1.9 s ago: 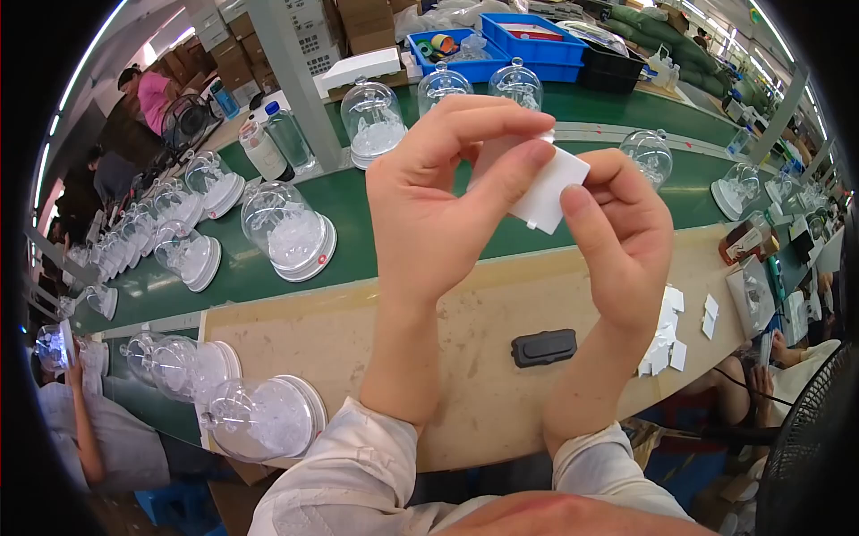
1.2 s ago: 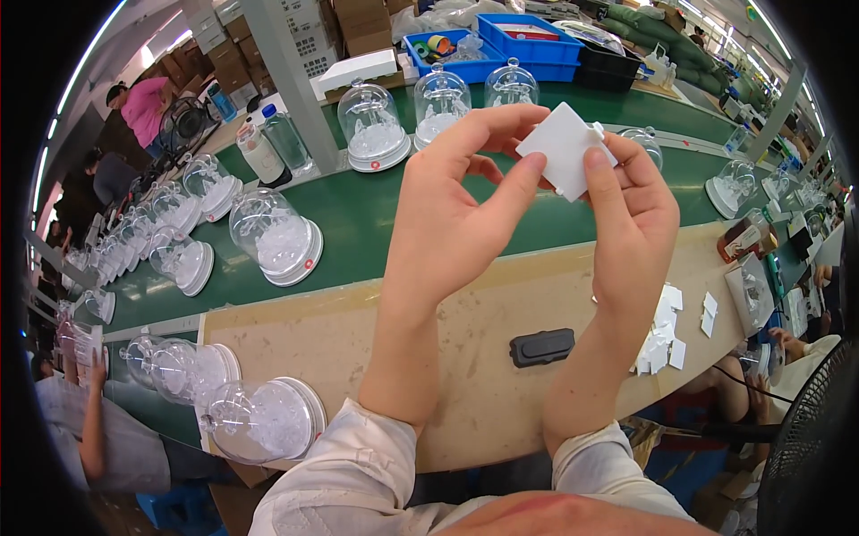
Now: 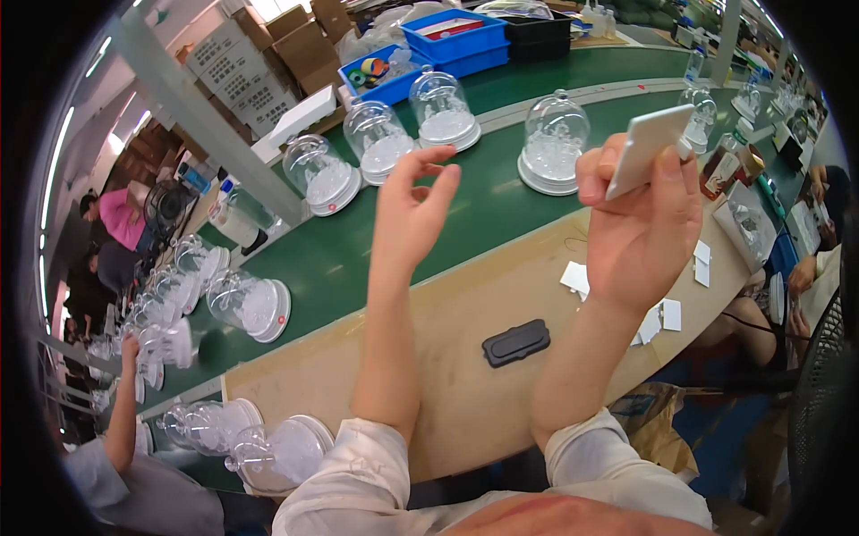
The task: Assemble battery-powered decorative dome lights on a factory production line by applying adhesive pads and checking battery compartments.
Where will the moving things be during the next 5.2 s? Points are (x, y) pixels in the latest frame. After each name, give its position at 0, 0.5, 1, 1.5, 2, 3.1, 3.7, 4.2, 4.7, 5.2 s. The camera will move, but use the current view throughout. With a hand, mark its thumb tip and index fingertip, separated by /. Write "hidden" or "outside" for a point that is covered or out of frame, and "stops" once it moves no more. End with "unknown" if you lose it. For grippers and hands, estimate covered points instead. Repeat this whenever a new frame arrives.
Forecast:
white plastic battery cover: (650, 150) (651, 148) (519, 134) (465, 133) (459, 133) (412, 154) (399, 156) (393, 155) (385, 146) (368, 134)
clear dome light with white base: (553, 145) (546, 141) (356, 143) (335, 153) (327, 158) (324, 161) (318, 161) (303, 162) (285, 169) (264, 177)
left hand: (456, 170)/(451, 154) (549, 149)/(495, 104) (282, 176)/(347, 136) (276, 169)/(341, 131) (273, 175)/(335, 134) (263, 176)/(325, 136) (258, 181)/(318, 136) (251, 183)/(315, 137) unknown
right hand: (674, 160)/(646, 129) (679, 153)/(650, 141) (539, 138)/(536, 117) (481, 146)/(479, 127) (474, 147)/(474, 125) (424, 203)/(420, 137) (427, 197)/(410, 148) (416, 196)/(403, 154) (409, 191)/(403, 151) (398, 249)/(383, 144)

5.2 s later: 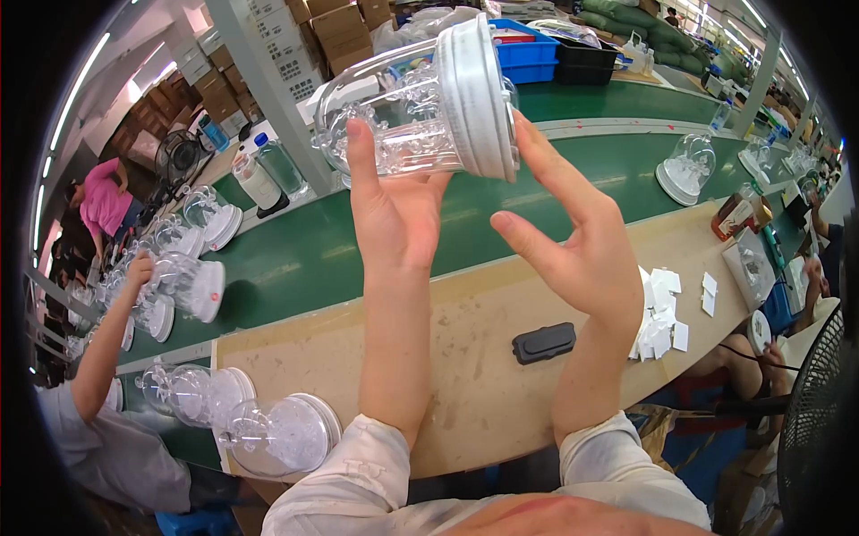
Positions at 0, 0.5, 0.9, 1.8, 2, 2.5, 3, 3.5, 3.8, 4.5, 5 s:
white plastic battery cover: (521, 107) (520, 88) (512, 85) hidden hidden hidden hidden hidden hidden hidden hidden
clear dome light with white base: (420, 107) (446, 94) (453, 95) (447, 151) (468, 172) (457, 187) (434, 196) (428, 202) (401, 244) stops
left hand: (351, 122)/(391, 100) (344, 153)/(384, 106) (325, 163)/(383, 100) (476, 167)/(377, 103) (481, 186)/(410, 134) (480, 198)/(420, 150) (487, 206)/(426, 159) (471, 212)/(410, 166) (467, 331)/(454, 309) (467, 403)/(474, 397) (454, 403)/(460, 396)
right hand: (507, 219)/(522, 122) (515, 234)/(539, 112) (518, 226)/(542, 113) (618, 150)/(603, 115) (612, 156)/(593, 120) (617, 153)/(591, 122) (524, 176)/(496, 154) (519, 252)/(482, 238) (521, 391)/(508, 386) (533, 383)/(520, 384) (514, 393)/(504, 394)

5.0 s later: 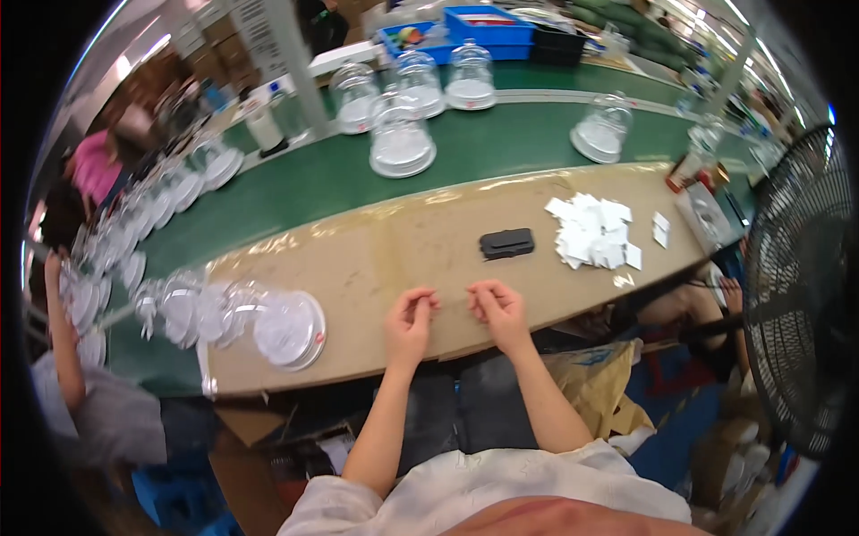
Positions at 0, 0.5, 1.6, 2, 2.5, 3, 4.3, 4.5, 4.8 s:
right hand: (478, 289)/(469, 291) (470, 289)/(460, 291) (469, 292)/(458, 292) (587, 312)/(577, 309) (625, 264)/(640, 241) (628, 259)/(633, 240) (619, 260)/(623, 244) stops

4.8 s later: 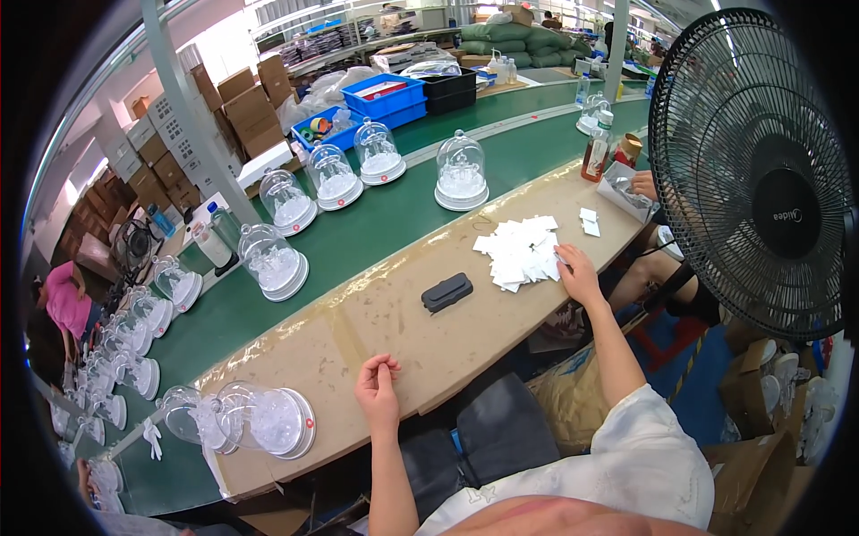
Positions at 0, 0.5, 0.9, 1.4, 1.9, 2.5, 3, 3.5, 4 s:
clear dome light with white base: (460, 173) (460, 173) (460, 173) (460, 173) (444, 180) (361, 288) (390, 361) (405, 355) (406, 357)
white plastic battery cover: (561, 259) (561, 259) (561, 253) (573, 243) (575, 237) (607, 258) (477, 334) (421, 353) (413, 374)
left hand: (384, 364)/(388, 357) (383, 364)/(387, 357) (377, 366)/(381, 358) (447, 210)/(435, 191) (449, 171)/(398, 140) (296, 330)/(326, 298) (326, 409)/(360, 365) (349, 400)/(391, 371) (346, 406)/(388, 365)
right hand: (560, 263)/(558, 248) (560, 264)/(557, 248) (561, 260)/(562, 241) (569, 255)/(569, 243) (569, 250)/(569, 240) (618, 259)/(608, 253) (509, 333)/(507, 322) (458, 345)/(454, 333) (454, 373)/(446, 364)

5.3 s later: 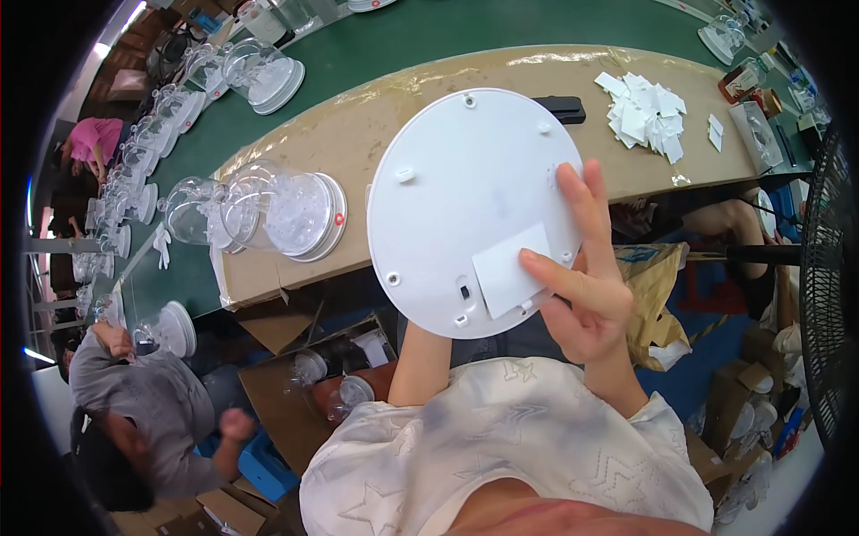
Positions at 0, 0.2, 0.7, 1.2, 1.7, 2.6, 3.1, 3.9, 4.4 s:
clear dome light with white base: (474, 212) (472, 211) (488, 195) (509, 188) (521, 187) (507, 164) (452, 15) outside outside
white plastic battery cover: (513, 269) (509, 265) (534, 244) (562, 231) (557, 231) hidden hidden hidden hidden
right hand: (537, 294)/(521, 265) (529, 296)/(517, 254) (544, 282)/(568, 186) (578, 261)/(563, 192) (578, 261)/(551, 203) (586, 222)/(535, 195) (534, 258)/(525, 252) (543, 245)/(533, 241) (553, 243)/(539, 239)

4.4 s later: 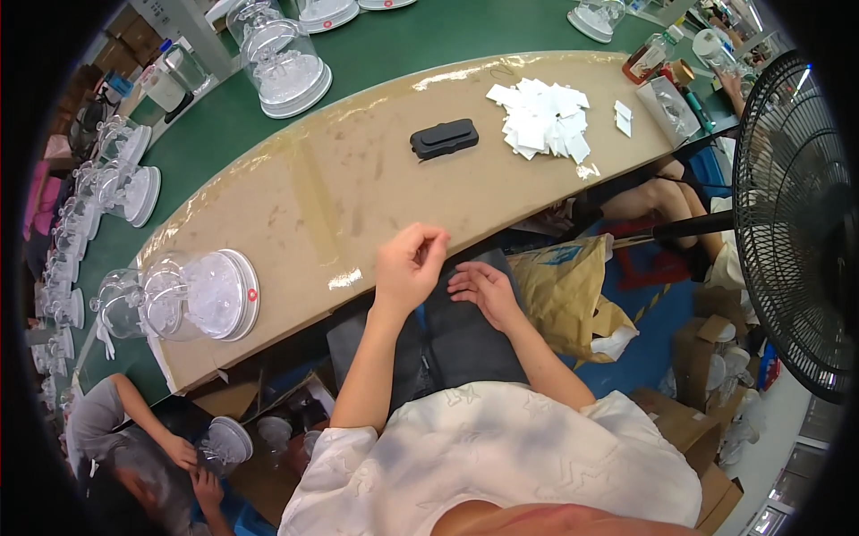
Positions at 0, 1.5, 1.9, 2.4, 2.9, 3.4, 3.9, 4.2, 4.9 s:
white plastic battery cover: (577, 149) (577, 149) (577, 149) (577, 149) (577, 149) (577, 149) (583, 152) (590, 151) (404, 198)
left hand: (441, 238)/(442, 238) (438, 244)/(427, 260) (438, 240)/(431, 268) (437, 251)/(438, 271) (437, 251)/(434, 272) (437, 249)/(435, 277) (433, 245)/(433, 272) (430, 246)/(432, 271) (399, 195)/(392, 187)

